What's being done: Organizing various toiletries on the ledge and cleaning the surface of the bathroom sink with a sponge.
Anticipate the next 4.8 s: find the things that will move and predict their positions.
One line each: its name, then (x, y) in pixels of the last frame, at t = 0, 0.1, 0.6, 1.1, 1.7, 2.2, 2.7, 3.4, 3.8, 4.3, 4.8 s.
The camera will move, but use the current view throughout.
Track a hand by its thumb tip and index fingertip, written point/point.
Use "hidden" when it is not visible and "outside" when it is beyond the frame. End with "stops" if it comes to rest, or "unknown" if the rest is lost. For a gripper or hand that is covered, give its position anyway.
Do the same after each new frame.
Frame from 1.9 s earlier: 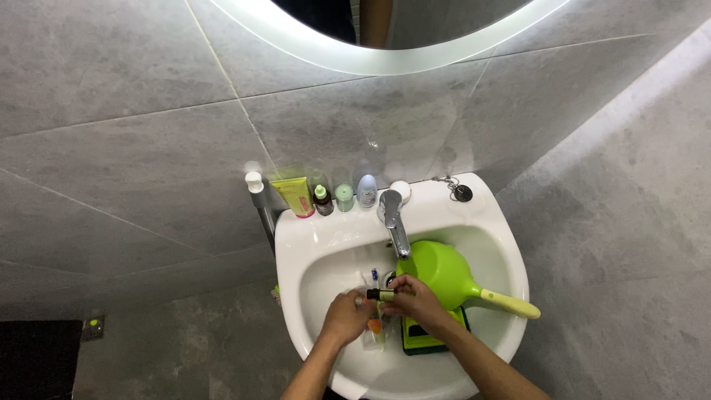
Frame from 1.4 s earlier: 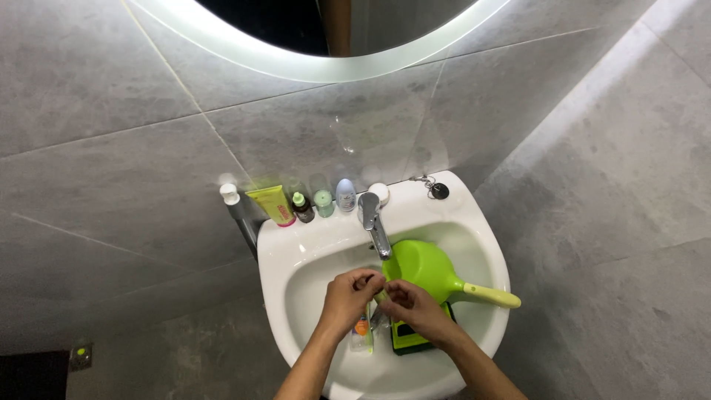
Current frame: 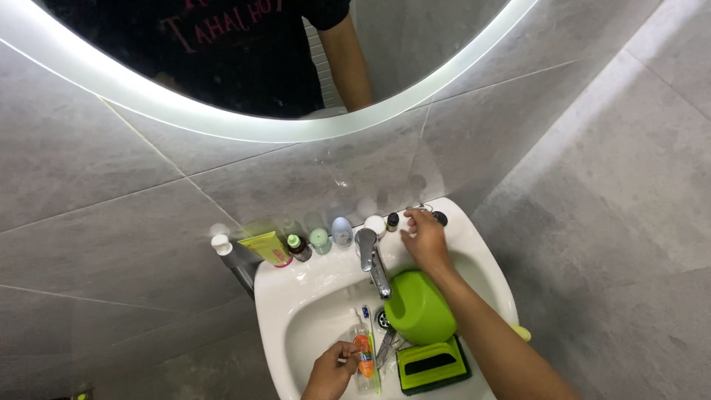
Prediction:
black drain plug with chain: (440, 219) (444, 220) (468, 226) (471, 190) (432, 220) (422, 231) stops
green and white toothbrush: (372, 349) (372, 349) (372, 349) (372, 349) (372, 349) (372, 349) (368, 340) (374, 348) (348, 347) (326, 330) (301, 292)
clear spray bottle with orange label: (362, 353) (362, 353) (362, 353) (362, 353) (362, 353) (353, 341) (337, 348) (347, 354) (359, 356) stops
left hand: (355, 360)/(359, 358) (354, 358)/(357, 357) (356, 366)/(357, 363) (357, 365)/(359, 363) (348, 365)/(350, 366) (362, 364)/(348, 350) (346, 358)/(330, 357) (355, 373)/(331, 346) (309, 344)/(305, 322) (285, 357)/(288, 345) (260, 319)/(262, 311)
right hand: (405, 234)/(405, 217) (424, 225)/(421, 211) (461, 232)/(460, 220) (467, 204)/(470, 181) (432, 235)/(431, 215) (404, 343)/(401, 336) (369, 377)/(357, 372) (404, 385)/(388, 346) (379, 373)/(365, 361) (358, 329)/(357, 315) (392, 360)/(388, 353)

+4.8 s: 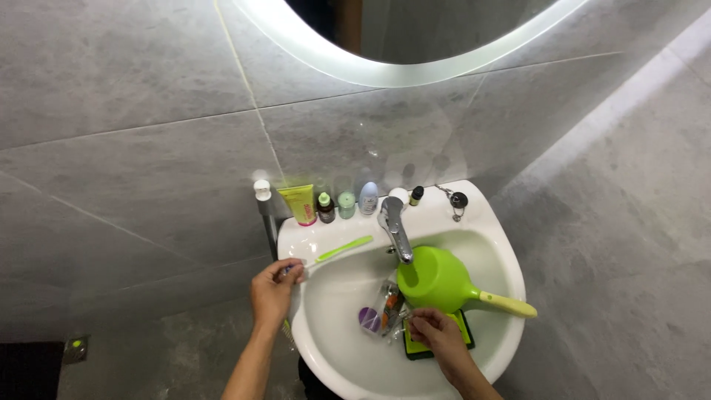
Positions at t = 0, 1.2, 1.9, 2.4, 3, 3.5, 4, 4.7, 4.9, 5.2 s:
green and white toothbrush: (328, 256) (318, 306) outside outside outside outside outside outside outside outside
left hand: (298, 270)/(300, 264) (278, 344)/(277, 338) outside outside outside outside outside outside outside outside
right hand: (418, 321)/(412, 316) (354, 266)/(338, 289) (114, 377)/(120, 366) outside outside outside outside outside outside outside

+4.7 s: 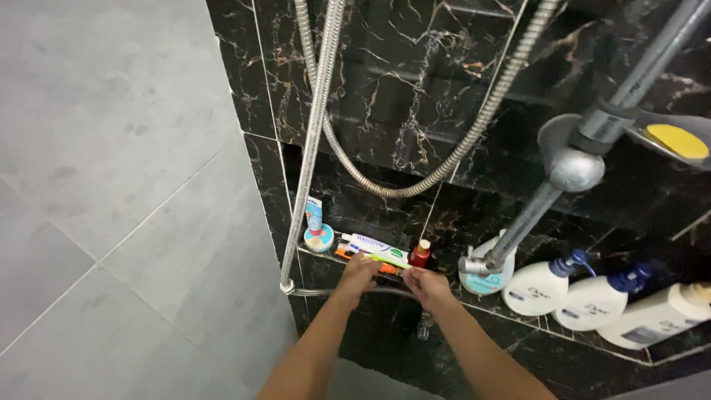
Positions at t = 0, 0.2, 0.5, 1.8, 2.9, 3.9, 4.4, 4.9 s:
left hand: (380, 265)/(360, 256) (375, 264)/(358, 254) (364, 268)/(355, 258) outside outside outside outside outside
right hand: (412, 270)/(411, 269) (404, 273)/(412, 274) (404, 273)/(412, 273) outside outside outside outside outside

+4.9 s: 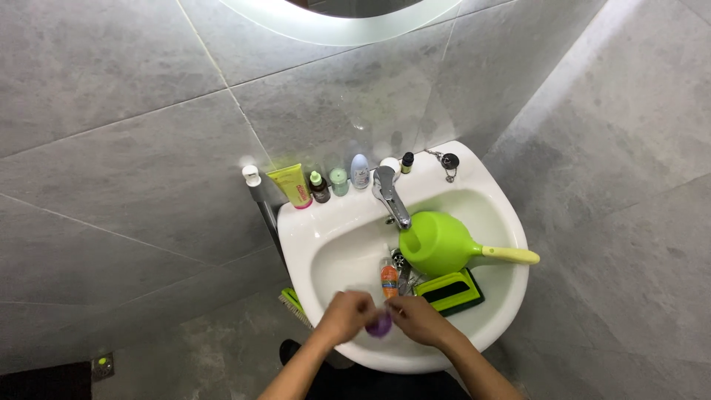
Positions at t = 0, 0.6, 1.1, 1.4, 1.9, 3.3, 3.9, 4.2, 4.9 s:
round purple container: (378, 323) (375, 296) (356, 279) (373, 258) (467, 205) (433, 175) stops
clear spray bottle with orange label: (389, 280) (389, 280) (389, 280) (389, 280) (389, 280) (391, 280) (366, 274) (356, 272) (285, 227)
left hand: (381, 312)/(370, 322) (367, 285)/(369, 297) (344, 280)/(340, 266) (329, 278)/(330, 271) (389, 251)/(395, 250) (403, 297)/(379, 290) (373, 306)/(367, 275) (363, 298)/(350, 267) (304, 241)/(278, 221)
right hand: (391, 314)/(390, 316) (390, 286)/(385, 293) (370, 276)/(373, 257) (391, 253)/(390, 242) (476, 222)/(470, 211) (435, 230)/(433, 231) (376, 283)/(381, 272) (363, 286)/(360, 268) (373, 290)/(371, 286)

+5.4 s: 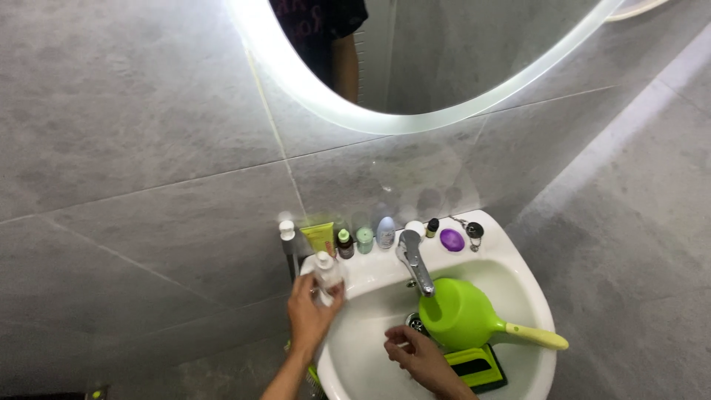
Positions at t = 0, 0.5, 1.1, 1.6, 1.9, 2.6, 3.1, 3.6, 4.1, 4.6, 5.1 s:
clear spray bottle with orange label: (328, 278) (480, 276) (509, 207) (502, 206) stops
slim dark rectangular box: (411, 343) (411, 343) (411, 343) (411, 343) (408, 333) (401, 327) (398, 326) (375, 301) (334, 267) (328, 264) (328, 264)
clear-framed eyeglasses: hidden hidden (413, 348) (413, 348) (413, 348) (413, 348) (413, 348) (413, 348) (413, 348) (404, 341) (395, 333)
left hand: (343, 297)/(323, 274) (431, 318)/(428, 291) (439, 337)/(441, 330) (408, 362)/(422, 336) (405, 365)/(413, 334) (391, 335)/(381, 324) (384, 339)/(384, 336) (354, 318)/(360, 301) (315, 281)/(317, 266) (312, 289)/(303, 261) (324, 347)/(318, 319)
right hand: (389, 347)/(386, 340) (466, 282)/(475, 271) (493, 224)/(506, 206) (499, 246)/(512, 228) (479, 309)/(479, 295) (431, 365)/(428, 356) (446, 378)/(442, 369) (442, 369)/(439, 363) (422, 357)/(418, 348) (414, 351)/(413, 344) (399, 363)/(393, 357)

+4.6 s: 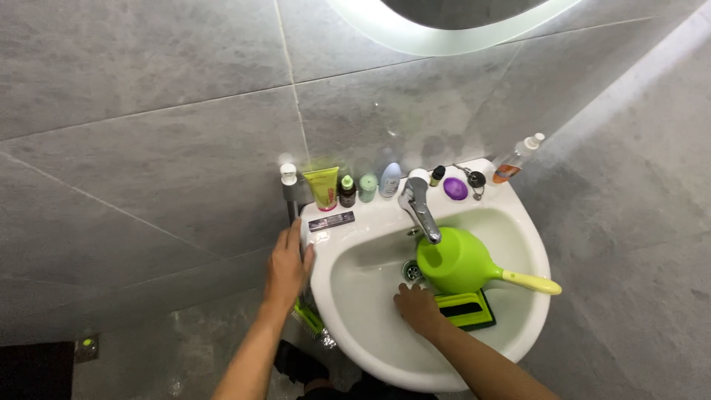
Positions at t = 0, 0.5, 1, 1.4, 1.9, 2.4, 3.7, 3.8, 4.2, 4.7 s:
clear-framed eyeglasses: (404, 297) (395, 289) (387, 282) (390, 273) (363, 220) stops
green water dipper with yellow handle: (458, 261) (458, 261) (458, 261) (458, 261) (458, 261) (458, 261) (444, 266) (441, 266) (414, 287) (369, 282)
left hand: (310, 248)/(299, 220) (325, 306)/(319, 278) (370, 307)/(364, 278) (365, 284)/(366, 275) (337, 231)/(336, 222) (347, 234)/(339, 227) (404, 298)/(404, 293) (399, 296)/(400, 295) (422, 334)/(430, 298) (400, 308)/(402, 290)
right hand: (409, 306)/(408, 300) (397, 318)/(391, 312) (414, 273)/(407, 276) (428, 265)/(414, 269) (380, 257)/(374, 253) (387, 285)/(381, 284) (493, 296)/(485, 272) (486, 299)/(480, 277) (449, 322)/(449, 310) (434, 290)/(425, 297)

